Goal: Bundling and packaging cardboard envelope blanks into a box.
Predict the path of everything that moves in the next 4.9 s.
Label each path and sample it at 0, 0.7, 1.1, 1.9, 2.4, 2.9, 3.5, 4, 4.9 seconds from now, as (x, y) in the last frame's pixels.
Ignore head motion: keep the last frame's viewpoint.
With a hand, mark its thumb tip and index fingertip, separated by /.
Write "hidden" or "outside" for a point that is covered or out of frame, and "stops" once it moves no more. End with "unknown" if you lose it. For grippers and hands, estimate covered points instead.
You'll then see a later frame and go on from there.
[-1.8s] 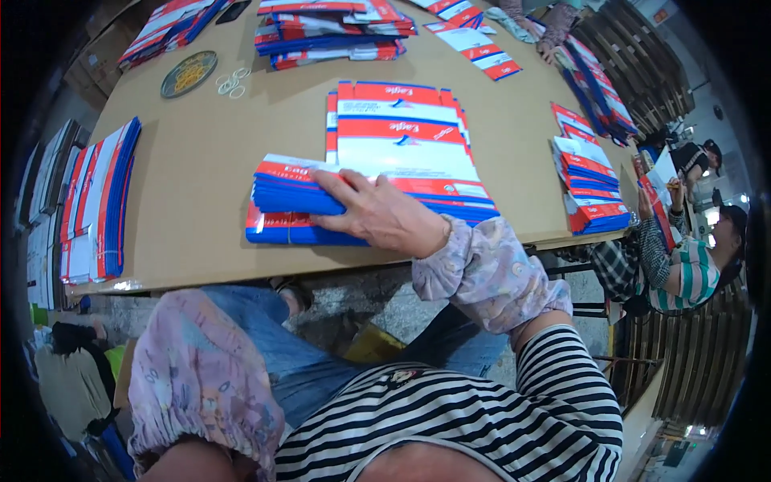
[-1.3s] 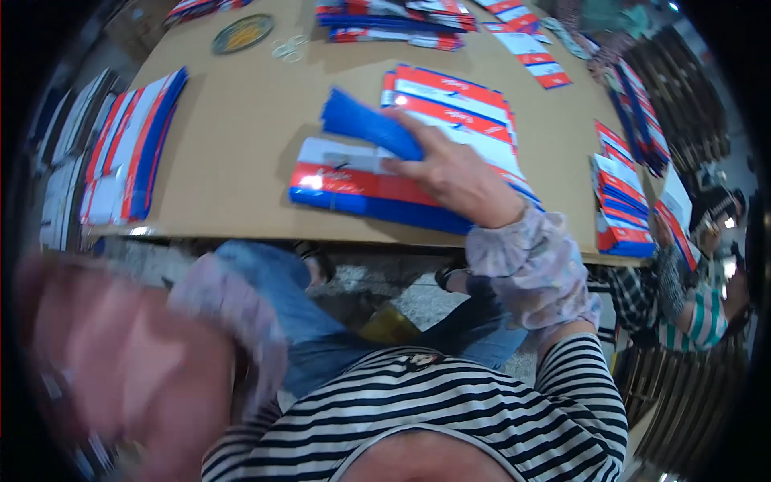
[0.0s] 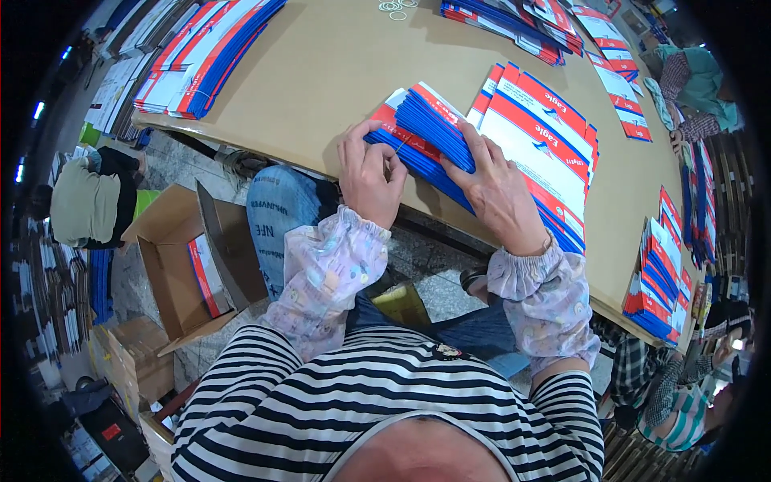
stack of red, white and blue Eagle carton blanks: (506, 163) (508, 162) (506, 164) (523, 166) (514, 175) (516, 166) (516, 159) (512, 155) (587, 120)
thin rubber band: (393, 154) (388, 152) (377, 152) hidden hidden hidden hidden hidden hidden
left hand: (392, 161)/(390, 157) (378, 164)/(376, 158) (367, 163)/(365, 158) (335, 1)/outside outside (406, 118)/(414, 108) (428, 131)/(415, 108) (428, 130)/(406, 90) (429, 97)/(403, 32)
right hand: (474, 178)/(452, 160) (480, 181)/(457, 157) (456, 209)/(453, 164) (449, 209)/(455, 179) (435, 197)/(438, 185) (440, 201)/(447, 182) (547, 187)/(553, 163) (572, 202)/(579, 190) (610, 205)/(616, 189)

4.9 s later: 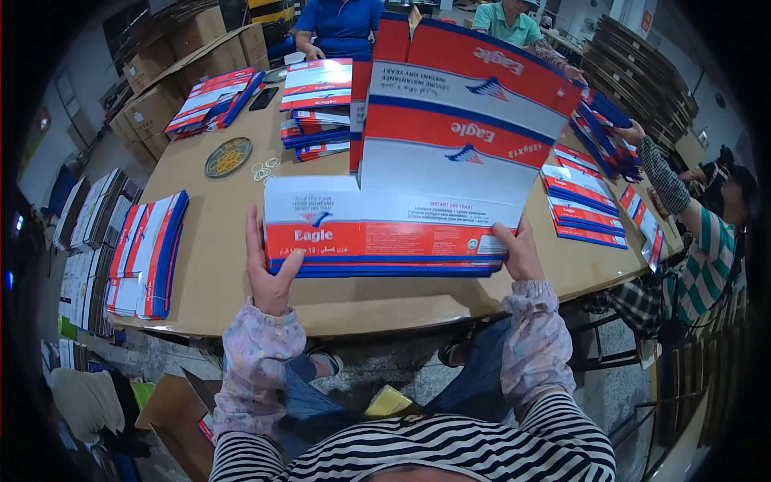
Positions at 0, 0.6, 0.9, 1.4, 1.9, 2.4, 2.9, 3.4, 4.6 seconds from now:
stack of red, white and blue Eagle carton blanks: (428, 181) (404, 241) (391, 247) (394, 248) (387, 243) (389, 240) (399, 251) (390, 251) (390, 251)
Eagle carton blank: hidden hidden hidden hidden (383, 243) (388, 248) (399, 243) (441, 153) (436, 211)
left hand: (300, 251)/(264, 209) (321, 254)/(307, 248) (330, 259)/(304, 237) (361, 273)/(342, 253) (329, 242)/(330, 230) (334, 242)/(330, 230) (342, 291)/(338, 279) (337, 287)/(317, 258) (319, 255)/(313, 244)
right hand: (494, 226)/(496, 207) (463, 233)/(467, 231) (451, 235)/(461, 243) (400, 304)/(395, 251) (389, 305)/(389, 252) (387, 302)/(393, 253) (406, 293)/(412, 265) (501, 206)/(488, 182) (419, 305)/(411, 256)

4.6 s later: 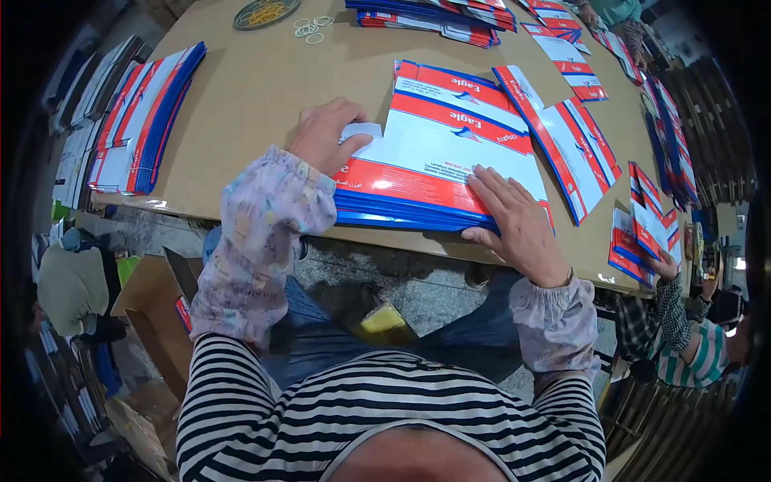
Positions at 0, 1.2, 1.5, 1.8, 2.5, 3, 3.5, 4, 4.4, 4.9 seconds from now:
Eagle carton blank: (440, 152) (445, 150) (432, 162) (548, 106) (566, 153) (566, 153) (566, 153) hidden hidden hidden
Eagle carton blank: hidden hidden hidden (446, 156) (448, 154) (444, 168) (600, 110) (568, 154) (568, 154) hidden
Eagle carton blank: hidden hidden hidden hidden hidden hidden (450, 153) (451, 153) (432, 180) (587, 134)
left hand: (364, 136)/(360, 122) (378, 154)/(371, 132) (354, 152)/(350, 143) (330, 137)/(334, 128) (387, 169)/(373, 134) (357, 146)/(354, 134) (388, 166)/(377, 141) (384, 157)/(378, 132) (344, 142)/(348, 137) (393, 180)/(378, 146)
right hand: (467, 234)/(478, 175) (487, 219)/(495, 146) (464, 228)/(454, 181) (597, 191)/(591, 149) (481, 211)/(490, 149) (467, 230)/(455, 185) (597, 152)/(600, 127) (486, 219)/(498, 153) (490, 230)/(467, 192) (569, 162)/(571, 142)

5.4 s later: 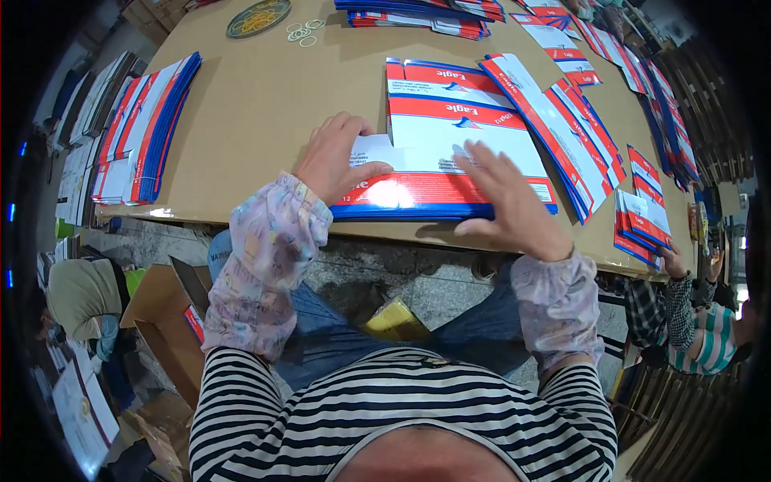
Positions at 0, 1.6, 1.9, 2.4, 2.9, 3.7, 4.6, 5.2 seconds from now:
Eagle carton blank: (443, 146) (557, 136) (557, 136) (557, 136) (557, 136) (557, 136) hidden hidden
Eagle carton blank: hidden (444, 149) (438, 149) (442, 151) (440, 157) (608, 82) (556, 133) hidden
Eagle carton blank: hidden hidden hidden hidden hidden (439, 151) (437, 148) (455, 95)
left hand: (383, 168)/(366, 137) (378, 224)/(371, 144) (370, 216)/(369, 134) (366, 218)/(382, 131) (369, 175)/(361, 142) (362, 173)/(347, 147) (370, 156)/(365, 140) (287, 93)/(300, 96)
right hand: (464, 222)/(466, 152) (438, 224)/(447, 159) (426, 217)/(442, 154) (429, 217)/(441, 156) (428, 215)/(436, 159) (660, 106)/(648, 99) (446, 234)/(433, 172) (501, 143)/(463, 97)

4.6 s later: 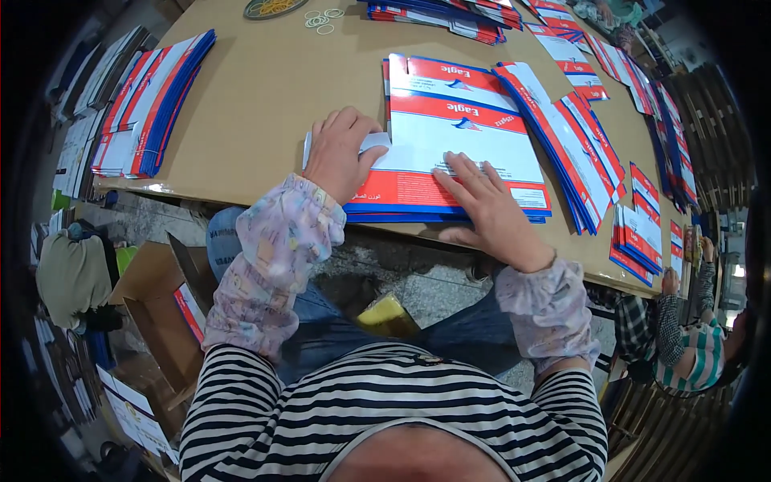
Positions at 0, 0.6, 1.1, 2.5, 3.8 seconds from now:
Eagle carton blank: (446, 146) (471, 95) (564, 132) (564, 142) (564, 142)
left hand: (378, 148)/(374, 132) (303, 77)/(315, 81) (389, 172)/(376, 140) (392, 172)/(376, 141) (368, 166)/(367, 146)
right hand: (446, 232)/(439, 169) (511, 146)/(480, 97) (542, 149)/(551, 130) (419, 211)/(438, 164) (410, 224)/(434, 168)

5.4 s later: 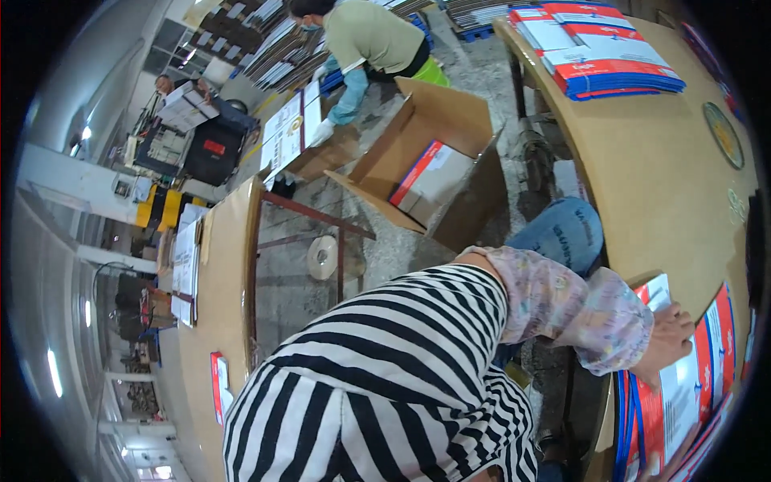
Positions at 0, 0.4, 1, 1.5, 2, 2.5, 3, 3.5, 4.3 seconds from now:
left hand: (648, 394)/(675, 352) (654, 382)/(676, 358) (657, 369)/(672, 354) (659, 371)/(675, 357) (660, 372)/(675, 359) (658, 373)/(673, 359) (658, 373)/(672, 360) (660, 372)/(673, 361) (661, 378)/(675, 366)

